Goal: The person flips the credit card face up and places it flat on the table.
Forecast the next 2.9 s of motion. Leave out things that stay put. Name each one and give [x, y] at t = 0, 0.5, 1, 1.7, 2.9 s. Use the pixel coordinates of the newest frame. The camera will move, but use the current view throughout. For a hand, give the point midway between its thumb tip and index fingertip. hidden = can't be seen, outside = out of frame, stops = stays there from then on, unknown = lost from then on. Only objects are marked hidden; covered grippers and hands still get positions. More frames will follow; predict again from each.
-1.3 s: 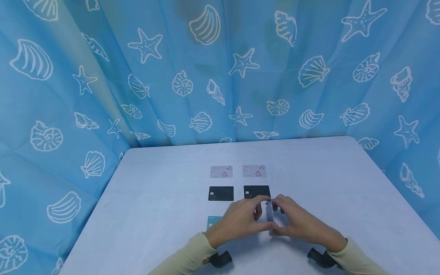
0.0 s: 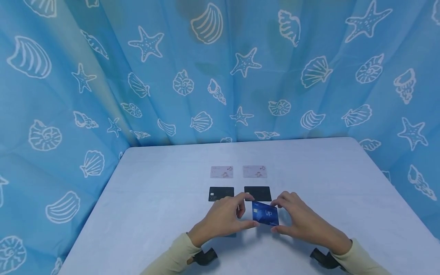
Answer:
blue VIP credit card: [265, 214] [264, 217] [263, 221] [264, 224] [262, 226]
left hand: [258, 208] [254, 212] [254, 217] [254, 221] [253, 222]
right hand: [271, 216] [272, 218] [272, 223] [272, 225] [271, 226]

